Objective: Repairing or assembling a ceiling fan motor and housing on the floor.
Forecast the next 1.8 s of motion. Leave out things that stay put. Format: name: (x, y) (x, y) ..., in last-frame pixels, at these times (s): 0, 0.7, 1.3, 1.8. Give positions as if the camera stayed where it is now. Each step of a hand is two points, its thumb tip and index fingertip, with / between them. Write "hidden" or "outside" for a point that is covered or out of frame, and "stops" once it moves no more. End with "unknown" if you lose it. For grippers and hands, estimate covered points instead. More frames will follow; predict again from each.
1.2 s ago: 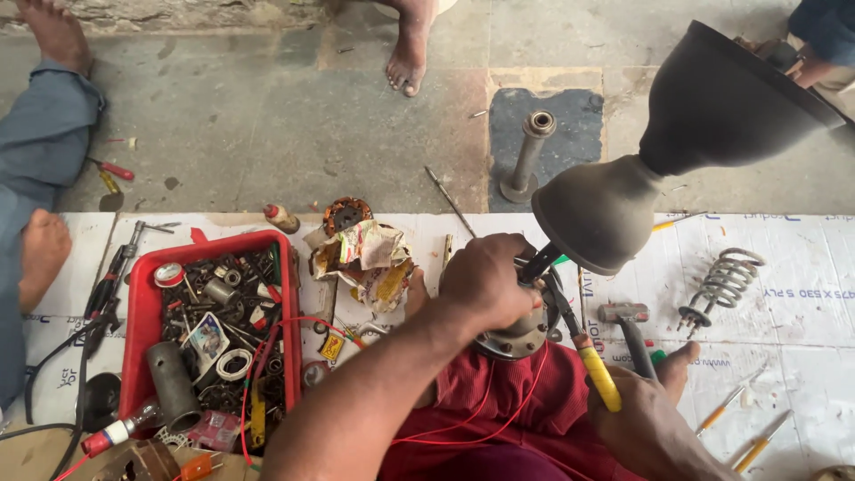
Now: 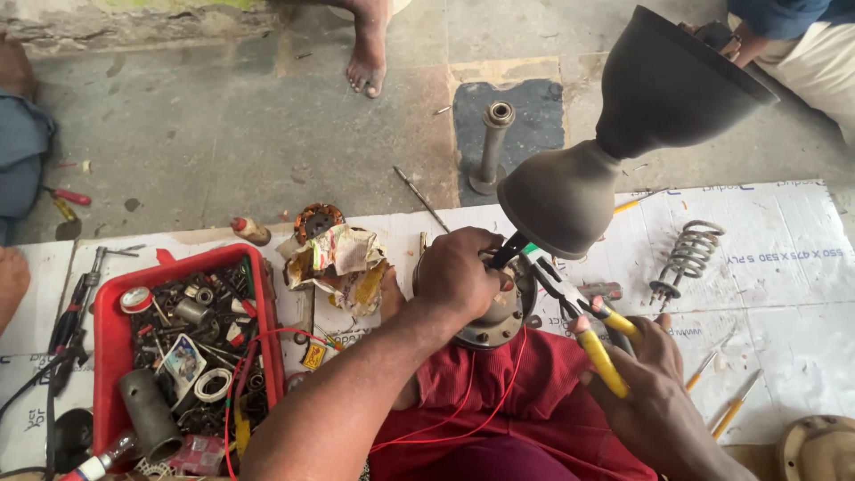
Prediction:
yellow-handled pliers: (580, 315) (563, 322) stops
right hand: (585, 384)/(583, 336) (568, 380)/(567, 323) (573, 376)/(579, 347) (623, 345)/(555, 355)

